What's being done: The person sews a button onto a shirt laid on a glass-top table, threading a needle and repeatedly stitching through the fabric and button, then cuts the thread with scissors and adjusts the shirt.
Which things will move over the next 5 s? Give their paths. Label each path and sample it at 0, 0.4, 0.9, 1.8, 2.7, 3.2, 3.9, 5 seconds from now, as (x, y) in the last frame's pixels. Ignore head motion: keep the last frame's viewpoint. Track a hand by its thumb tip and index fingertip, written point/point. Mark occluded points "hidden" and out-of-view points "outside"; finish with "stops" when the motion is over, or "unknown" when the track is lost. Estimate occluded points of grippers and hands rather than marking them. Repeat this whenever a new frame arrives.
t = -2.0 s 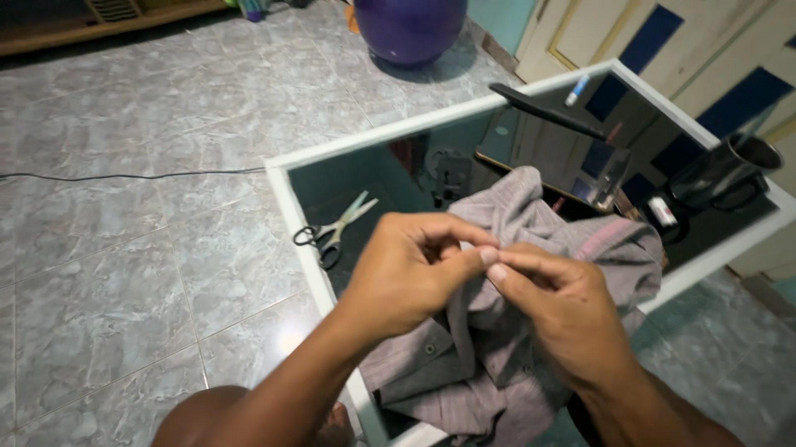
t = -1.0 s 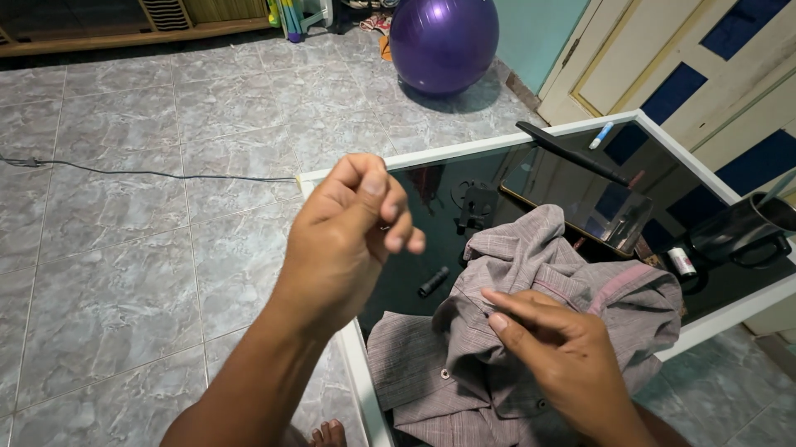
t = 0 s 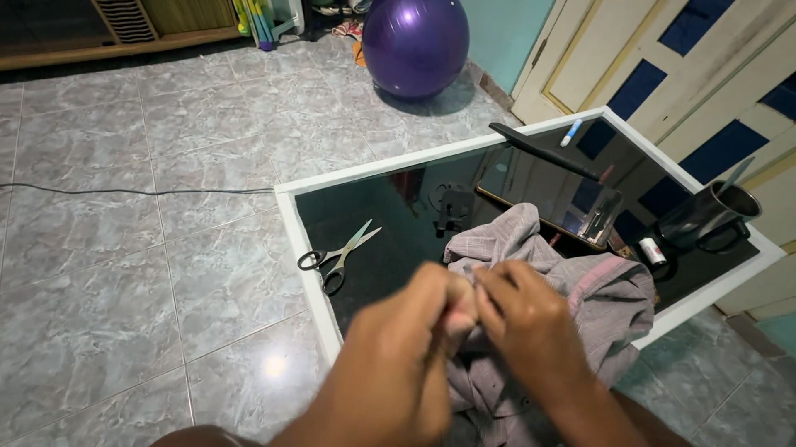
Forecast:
gray-mauve button-up shirt: (535, 317) (500, 339) (505, 336) (528, 323) (528, 320) (528, 319) (529, 320) (542, 306)
left hand: (431, 309)/(441, 313) (382, 244)/(409, 247) (351, 242)/(357, 233) (488, 329)/(491, 320) (495, 332)/(501, 321) (496, 331)/(501, 325) (501, 333)/(502, 326) (490, 337)/(517, 316)
right hand: (475, 299)/(474, 276) (472, 298)/(466, 282) (485, 310)/(480, 283) (534, 329)/(525, 301) (536, 338)/(524, 313) (539, 336)/(528, 310) (538, 343)/(525, 318) (527, 312)/(524, 297)

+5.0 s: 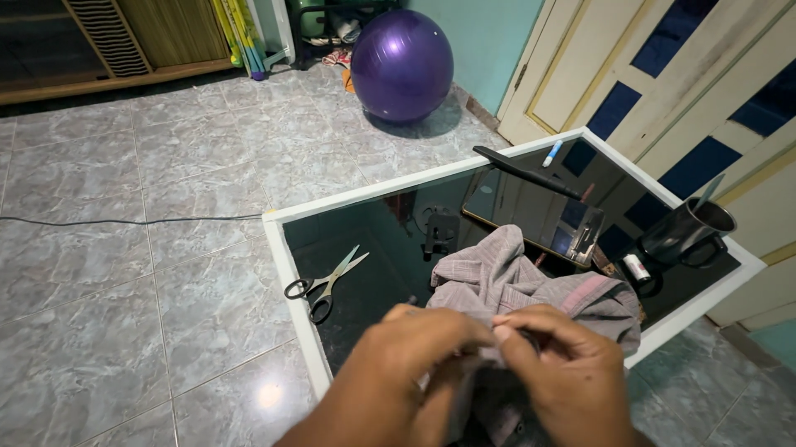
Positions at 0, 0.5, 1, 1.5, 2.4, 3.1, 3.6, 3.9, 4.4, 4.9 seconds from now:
gray-mauve button-up shirt: (516, 329) (501, 336) (507, 336) (510, 336) (516, 341) (502, 335) stops
black-handled scissors: (328, 281) (328, 281) (328, 281) (328, 281) (328, 281) (328, 281) (323, 278) (321, 277) (336, 256) (430, 348)
left hand: (461, 365)/(484, 343) (452, 307)/(463, 296) (461, 304)/(460, 295) (477, 322)/(474, 319) (418, 321)/(415, 306) (359, 236)/(356, 239) (356, 227)/(355, 239) (328, 300)/(311, 270) (318, 288)/(298, 268) (408, 408)/(355, 371)
right hand: (507, 334)/(504, 318) (480, 359)/(472, 340) (517, 326)/(505, 310) (497, 347)/(519, 314) (460, 337)/(463, 319) (413, 372)/(407, 368) (430, 349)/(411, 338) (473, 321)/(442, 308) (493, 294)/(475, 276) (505, 293)/(497, 294)

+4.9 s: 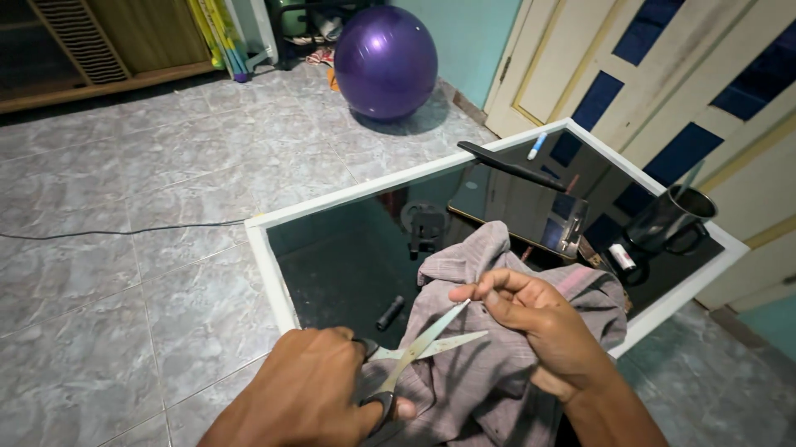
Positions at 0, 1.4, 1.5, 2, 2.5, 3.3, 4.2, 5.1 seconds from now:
gray-mauve button-up shirt: (491, 348) (491, 348) (491, 348) (491, 348) (491, 348) (491, 348) (471, 333) (427, 381)
black-handled scissors: (405, 358) (420, 373) (420, 374) (415, 369) (338, 294) (343, 288) (331, 289) hidden
left hand: (394, 416)/(341, 381) (391, 426)/(341, 401) (396, 428)/(342, 401) (395, 415)/(354, 405) (337, 303)/(321, 315) (367, 282)/(371, 276) (434, 349)/(436, 337) (334, 300)/(324, 305)
right hand: (487, 294)/(480, 295) (478, 339)/(461, 327) (469, 344)/(457, 336) (460, 326)/(449, 322) (439, 305)/(426, 304) (454, 317)/(441, 297) (471, 334)/(467, 312) (608, 315)/(608, 298)

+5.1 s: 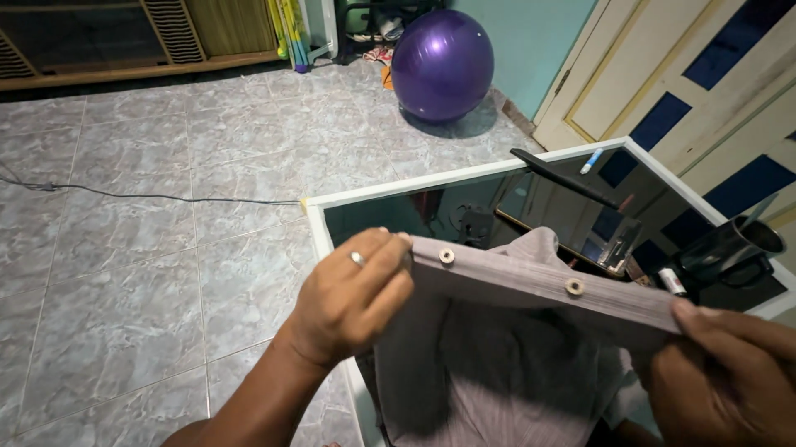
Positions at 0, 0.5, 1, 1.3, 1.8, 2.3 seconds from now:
gray-mauve button-up shirt: (510, 348) (523, 348) (522, 361) (532, 374) (527, 375) (528, 380)
left hand: (406, 269)/(398, 271) (423, 267)/(429, 246) (438, 283)/(455, 259) (444, 282)/(451, 273) (431, 294)/(446, 279) (433, 279)/(439, 282)
right hand: (677, 332)/(681, 314) (620, 330)/(626, 312) (576, 347)/(585, 324) (559, 325)/(579, 304) (586, 306)/(599, 308) (611, 307)/(616, 322)

